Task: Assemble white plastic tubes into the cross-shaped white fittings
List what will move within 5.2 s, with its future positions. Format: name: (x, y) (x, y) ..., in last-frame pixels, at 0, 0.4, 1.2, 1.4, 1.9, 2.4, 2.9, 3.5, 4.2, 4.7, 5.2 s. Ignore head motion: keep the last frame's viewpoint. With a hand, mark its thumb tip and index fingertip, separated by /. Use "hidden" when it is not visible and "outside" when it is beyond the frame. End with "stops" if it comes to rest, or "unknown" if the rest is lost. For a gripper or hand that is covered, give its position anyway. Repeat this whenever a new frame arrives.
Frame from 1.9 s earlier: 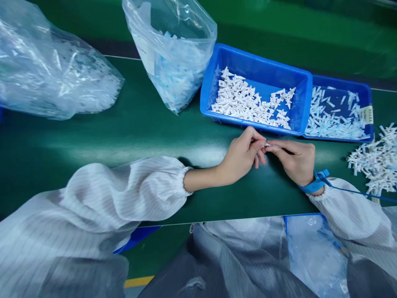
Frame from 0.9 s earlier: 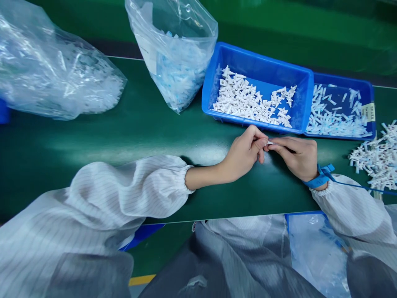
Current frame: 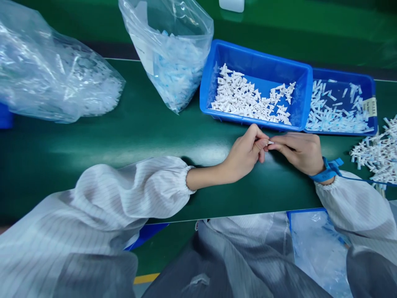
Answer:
white cross fitting with tube: (270, 142) (270, 145) (272, 146) (274, 146) (315, 148) (340, 146) stops
left hand: (271, 136)/(264, 143) (269, 139)/(264, 145) (273, 139)/(265, 147) (275, 142)/(267, 148) (281, 152)/(280, 154) (279, 100)/(285, 100) (275, 109)/(282, 114) (281, 105)/(282, 108) (275, 95)/(277, 86) (275, 103)/(281, 97) (312, 109)/(305, 108)
right hand: (269, 147)/(265, 147) (277, 145)/(269, 148) (276, 144)/(271, 149) (278, 146)/(275, 149) (319, 144)/(338, 155) (331, 112)/(329, 115) (310, 121)/(311, 113) (312, 119)/(310, 113) (317, 123)/(312, 120) (324, 115)/(317, 115) (327, 113)/(312, 113)

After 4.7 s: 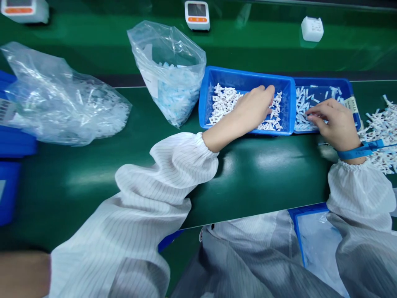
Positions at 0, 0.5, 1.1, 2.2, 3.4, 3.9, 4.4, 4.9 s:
white cross-shaped fitting: hidden (292, 108) hidden (272, 152) (271, 153) (274, 152) (276, 152) (279, 151)
small white plastic tube: hidden hidden (307, 112) (277, 152) hidden hidden hidden (283, 151)
left hand: (265, 110)/(270, 104) (293, 112)/(290, 112) (274, 156)/(271, 153) (273, 156)/(269, 154) (271, 155)/(267, 155) (270, 153)/(267, 154) (270, 153)/(266, 153) (273, 133)/(273, 137)
right hand: (309, 115)/(304, 116) (312, 113)/(299, 115) (311, 113)/(305, 109) (279, 153)/(277, 156) (279, 153)/(267, 158) (279, 153)/(273, 159) (277, 152)/(275, 159) (286, 152)/(282, 152)

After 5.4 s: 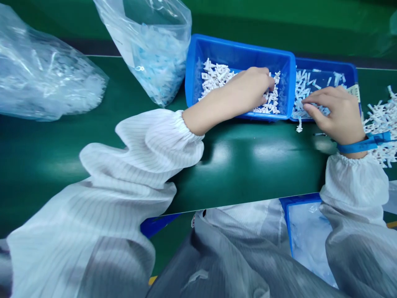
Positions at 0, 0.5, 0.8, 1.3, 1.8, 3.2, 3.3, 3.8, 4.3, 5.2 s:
white cross-shaped fitting: hidden hidden (272, 69) hidden hidden (272, 141) stops
small white plastic tube: hidden hidden hidden (308, 100) (292, 119) (275, 140) stops
left hand: (263, 99)/(269, 94) (268, 84)/(269, 79) (266, 66)/(265, 63) (274, 136)/(271, 142) (267, 146)/(279, 143) (269, 141)/(266, 140) (270, 143)/(267, 139) (269, 141)/(264, 138) (267, 139)/(266, 136) (270, 142)/(267, 141)
right hand: (303, 106)/(300, 105) (308, 100)/(303, 97) (317, 94)/(307, 85) (315, 100)/(301, 102) (296, 119)/(285, 121) (278, 141)/(272, 144) stops

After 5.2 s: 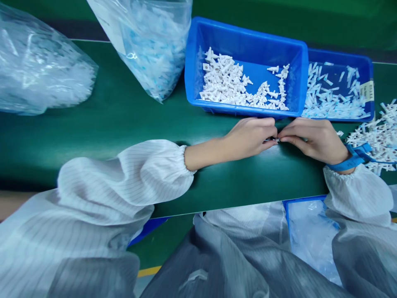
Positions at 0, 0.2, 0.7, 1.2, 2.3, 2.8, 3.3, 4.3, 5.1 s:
white cross-shaped fitting: (274, 140) (274, 140) (273, 139) (274, 140) (274, 141) (276, 141) (273, 143) (267, 149) (294, 158)
small white plastic tube: (279, 140) (279, 141) (278, 140) (278, 141) (278, 143) hidden hidden hidden (303, 159)
left hand: (275, 142)/(271, 140) (276, 142)/(270, 142) (275, 141)/(267, 144) (274, 141)/(268, 145) (274, 143)/(271, 143) (272, 143)/(273, 142) (275, 141)/(270, 142) (264, 92)/(266, 93) (263, 88)/(262, 95)
right hand: (283, 139)/(277, 142) (283, 139)/(277, 143) (281, 138)/(276, 143) (280, 139)/(276, 144) (285, 141)/(276, 145) (285, 141)/(280, 142) (285, 139)/(285, 146) (273, 148)/(275, 149) (312, 100)/(311, 105)

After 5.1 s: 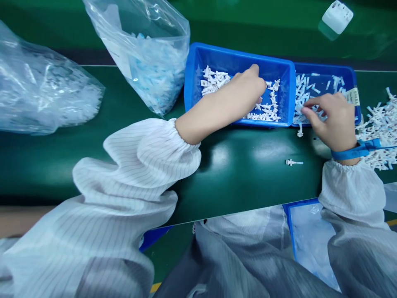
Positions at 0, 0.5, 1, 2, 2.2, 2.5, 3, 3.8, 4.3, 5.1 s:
small white plastic tube: hidden hidden hidden (309, 106) (306, 108) (289, 143) (289, 148) (288, 148) (289, 149) hidden
left hand: (256, 99)/(256, 104) (291, 134)/(291, 129) (286, 151)/(283, 147) (285, 152)/(285, 146) (286, 152)/(285, 146) (285, 153)/(287, 146) (287, 154)/(281, 147) (287, 156)/(279, 148) (287, 156)/(280, 149) (286, 151)/(280, 150)
right hand: (303, 108)/(302, 112) (303, 111)/(299, 108) (305, 113)/(300, 111) (309, 108)/(306, 108) (308, 111)/(306, 109) (293, 142)/(290, 147) (292, 149)/(288, 152) (293, 144)/(286, 151) (296, 144)/(286, 152) (295, 148)/(290, 156)

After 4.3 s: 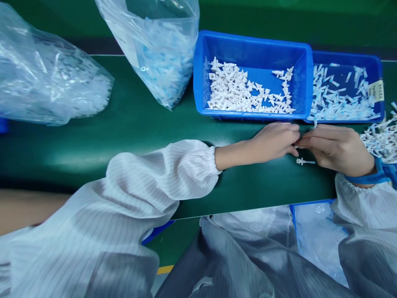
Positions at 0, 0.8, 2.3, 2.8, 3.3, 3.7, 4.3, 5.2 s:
white cross-shaped fitting: (296, 147) hidden (327, 158) stops
small white plastic tube: (300, 147) hidden hidden (330, 167) stops
right hand: (310, 142)/(298, 150) (308, 146)/(301, 154) (331, 155)/(318, 141) (309, 104)/(306, 100) (323, 84)/(323, 83) (298, 113)/(289, 112) (278, 150)/(260, 146) (308, 159)/(303, 166)

